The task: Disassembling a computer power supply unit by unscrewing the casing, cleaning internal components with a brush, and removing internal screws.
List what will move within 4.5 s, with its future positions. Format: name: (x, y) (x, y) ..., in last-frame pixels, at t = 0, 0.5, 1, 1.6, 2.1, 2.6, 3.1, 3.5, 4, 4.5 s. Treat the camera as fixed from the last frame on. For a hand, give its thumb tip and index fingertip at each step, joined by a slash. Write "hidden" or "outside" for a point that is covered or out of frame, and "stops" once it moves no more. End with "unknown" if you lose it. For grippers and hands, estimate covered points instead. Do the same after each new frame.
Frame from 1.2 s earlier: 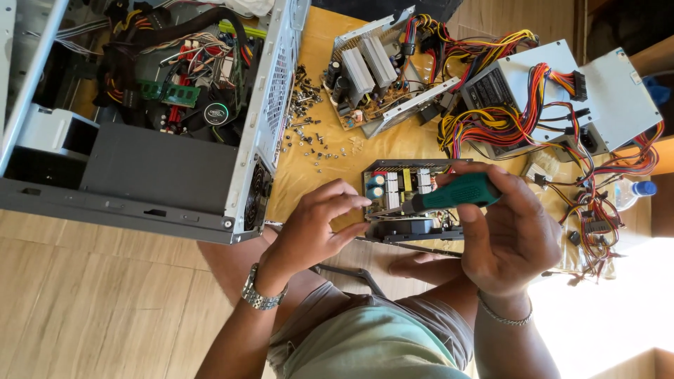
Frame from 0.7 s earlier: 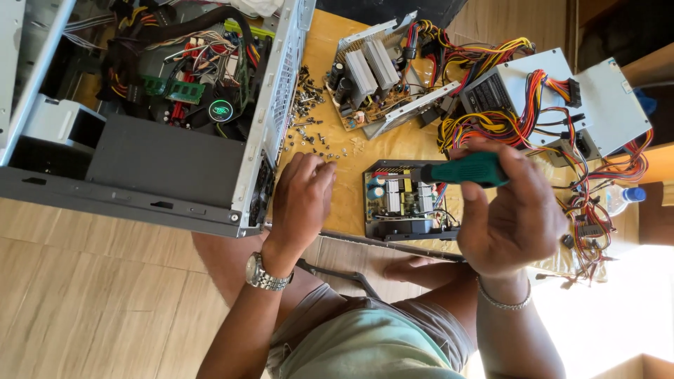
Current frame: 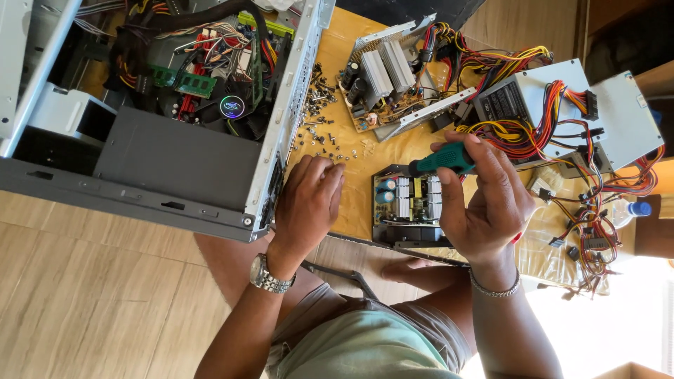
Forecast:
left hand: (342, 175)/(342, 164) (343, 176)/(342, 166) (408, 189)/(418, 154) (385, 196)/(428, 145) (386, 192)/(431, 144) (392, 176)/(437, 134) (435, 166)/(455, 131) (443, 172)/(432, 143) (451, 185)/(435, 148) (448, 179)/(438, 152)
right hand: (446, 168)/(468, 141) (419, 167)/(449, 145) (419, 151)/(461, 131) (428, 142)/(462, 121) (436, 144)/(464, 125) (451, 168)/(463, 134) (448, 168)/(464, 138) (443, 183)/(460, 150) (431, 167)/(459, 144) (438, 163)/(461, 142)

